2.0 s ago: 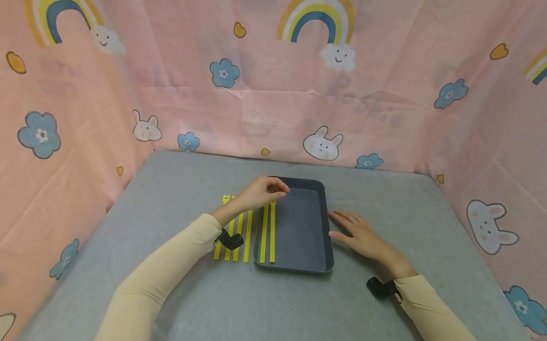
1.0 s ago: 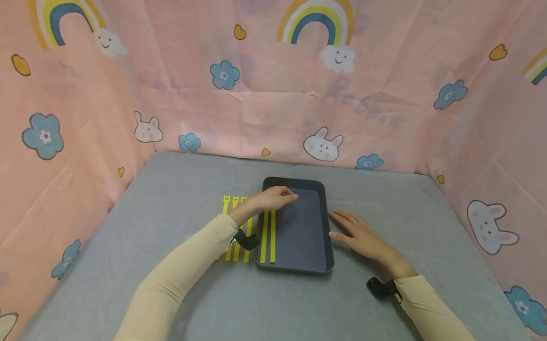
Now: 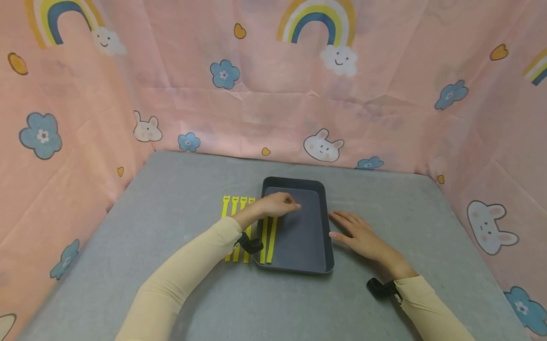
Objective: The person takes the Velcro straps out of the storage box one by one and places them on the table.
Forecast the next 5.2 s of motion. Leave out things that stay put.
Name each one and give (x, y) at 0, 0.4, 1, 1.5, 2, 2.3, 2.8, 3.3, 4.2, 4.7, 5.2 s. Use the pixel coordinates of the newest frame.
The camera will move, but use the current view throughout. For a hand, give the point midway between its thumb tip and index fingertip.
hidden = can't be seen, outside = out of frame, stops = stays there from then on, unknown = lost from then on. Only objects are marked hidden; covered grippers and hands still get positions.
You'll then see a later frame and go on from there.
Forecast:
yellow Velcro strap: (273, 232) (280, 232) (294, 232) (298, 231) stops
left hand: (305, 205) (313, 206) (318, 205) (319, 199) (312, 190) (311, 193) (307, 199) (306, 200) (308, 201) stops

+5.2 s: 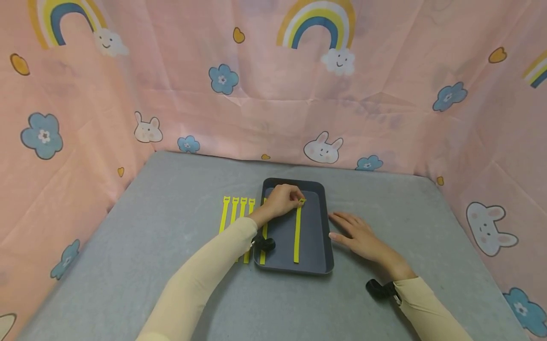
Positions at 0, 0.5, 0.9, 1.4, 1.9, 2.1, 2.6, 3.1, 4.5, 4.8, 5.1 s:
yellow Velcro strap: (298, 230) (297, 229) (297, 227) (297, 222) (301, 210) (300, 210) (284, 201) (265, 200) (211, 228) stops
left hand: (311, 201) (311, 198) (313, 195) (314, 188) (317, 177) (316, 174) (300, 160) (278, 158) (229, 193) stops

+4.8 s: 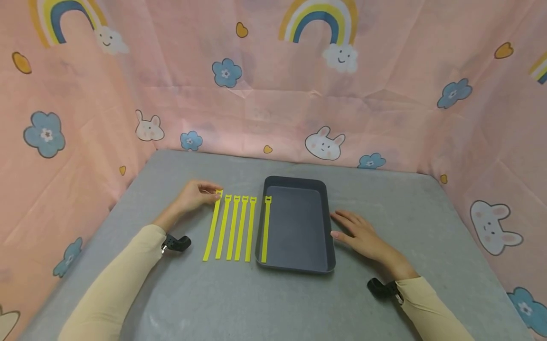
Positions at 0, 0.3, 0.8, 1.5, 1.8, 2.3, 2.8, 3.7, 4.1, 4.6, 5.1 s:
left hand: (230, 193) (231, 194) (231, 195) (231, 195) (231, 195) (231, 194) (230, 182) (274, 182) (290, 187) (297, 192) (303, 205)

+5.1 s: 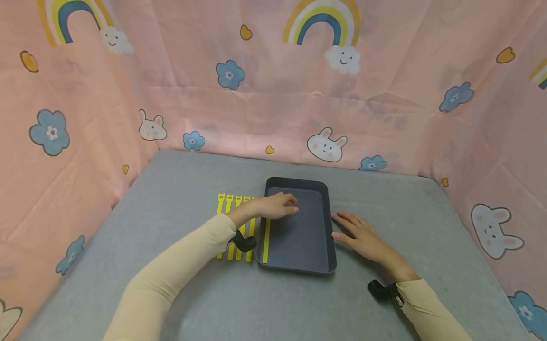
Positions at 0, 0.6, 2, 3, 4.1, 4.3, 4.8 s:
yellow Velcro strap: (268, 231) (274, 232) (297, 231) stops
left hand: (305, 206) (314, 210) (331, 189) (313, 189) (307, 200) stops

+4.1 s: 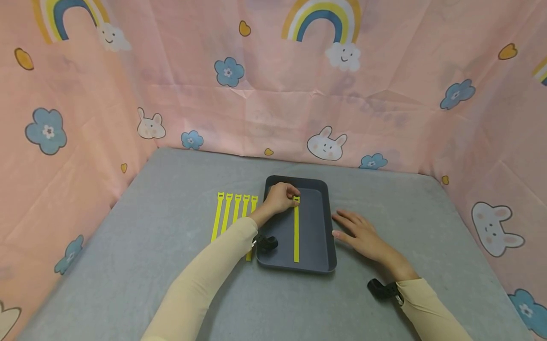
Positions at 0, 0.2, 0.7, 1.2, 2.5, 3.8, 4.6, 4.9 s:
yellow Velcro strap: (297, 229) (297, 228) (301, 229) (301, 229) (305, 228) (306, 226) stops
left hand: (307, 199) (307, 199) (308, 200) (308, 200) (311, 196) (312, 195) (317, 190) (319, 188)

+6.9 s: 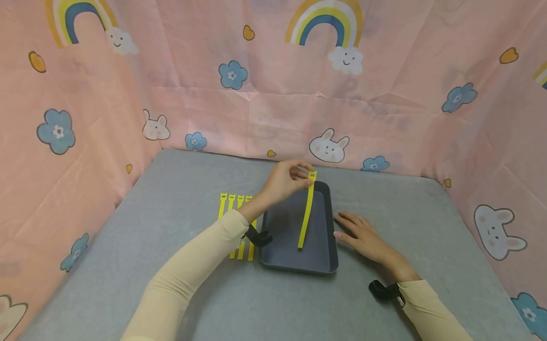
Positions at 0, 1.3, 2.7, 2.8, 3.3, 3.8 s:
yellow Velcro strap: (308, 211) (266, 198) (210, 215) (207, 219) stops
left hand: (321, 177) (276, 161) (226, 182) (224, 185) (222, 193) (224, 193)

